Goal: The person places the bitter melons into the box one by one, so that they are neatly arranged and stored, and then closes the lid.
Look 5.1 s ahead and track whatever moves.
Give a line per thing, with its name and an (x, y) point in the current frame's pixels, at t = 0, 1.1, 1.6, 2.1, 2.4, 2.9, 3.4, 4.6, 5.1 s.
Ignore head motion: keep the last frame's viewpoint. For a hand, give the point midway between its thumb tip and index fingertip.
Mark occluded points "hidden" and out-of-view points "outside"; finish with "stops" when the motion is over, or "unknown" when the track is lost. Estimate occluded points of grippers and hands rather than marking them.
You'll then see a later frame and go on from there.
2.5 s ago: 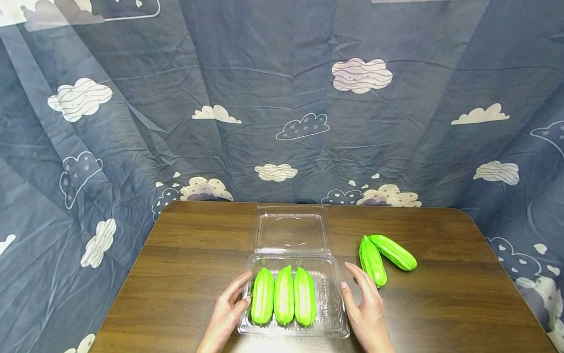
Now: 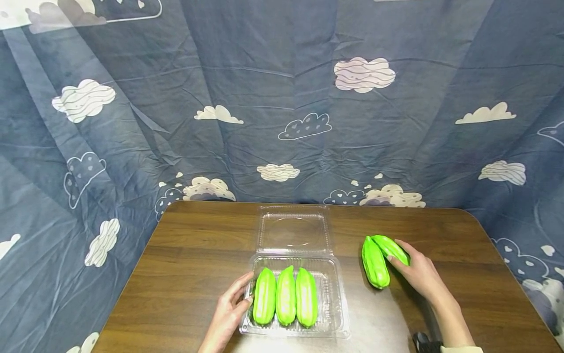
green bitter melon: (392, 250) (396, 256) (379, 268) (361, 276) (353, 280) (338, 284) (332, 287) (328, 291) (326, 295)
right hand: (397, 247) (405, 253) (388, 265) (371, 270) (365, 272) (351, 277) (344, 278) (337, 280) (333, 282)

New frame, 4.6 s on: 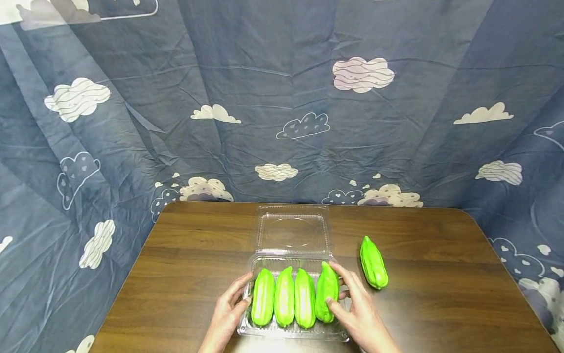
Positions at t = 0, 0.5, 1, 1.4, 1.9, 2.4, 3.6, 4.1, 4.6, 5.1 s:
right hand: (336, 281) (332, 283) (332, 283) (330, 286) (331, 290) (342, 283) (378, 254) (378, 254) stops

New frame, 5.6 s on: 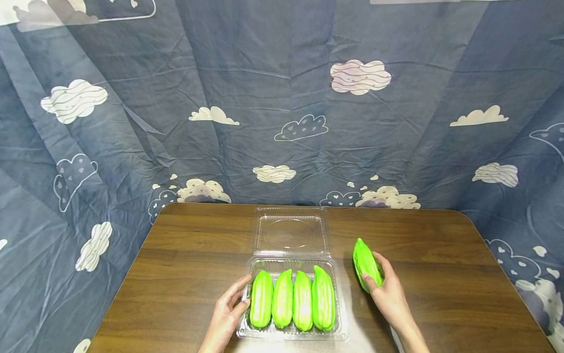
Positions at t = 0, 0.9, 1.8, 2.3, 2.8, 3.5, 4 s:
green bitter melon: (367, 265) (353, 268) (322, 280) (304, 286) (286, 291) (274, 292) (272, 292)
right hand: (376, 262) (361, 264) (334, 274) (315, 281) (300, 282) (287, 282) (283, 281)

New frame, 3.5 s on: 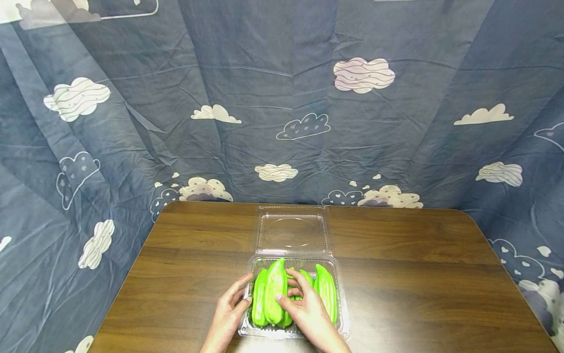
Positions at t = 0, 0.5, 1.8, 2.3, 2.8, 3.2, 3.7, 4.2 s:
right hand: (289, 281) (285, 280) (301, 274) (328, 257) (341, 239) (341, 233) (337, 231) (336, 228)

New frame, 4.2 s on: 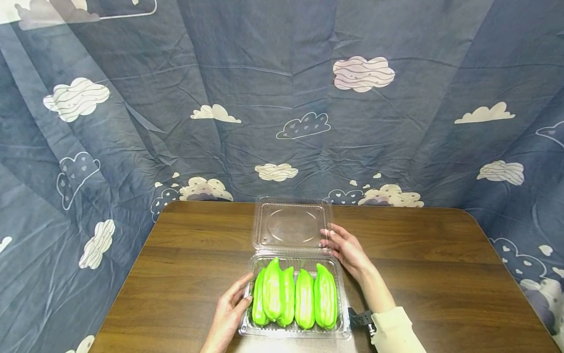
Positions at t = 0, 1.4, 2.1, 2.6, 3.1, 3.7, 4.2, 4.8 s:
clear plastic clamshell box: (294, 270) (295, 272) (295, 286) (296, 290) (295, 293) stops
left hand: (260, 284) (261, 284) (261, 284) (260, 284) (260, 284) (253, 285) (254, 294) (256, 299)
right hand: (336, 228) (342, 234) (345, 255) (344, 269) (342, 282) stops

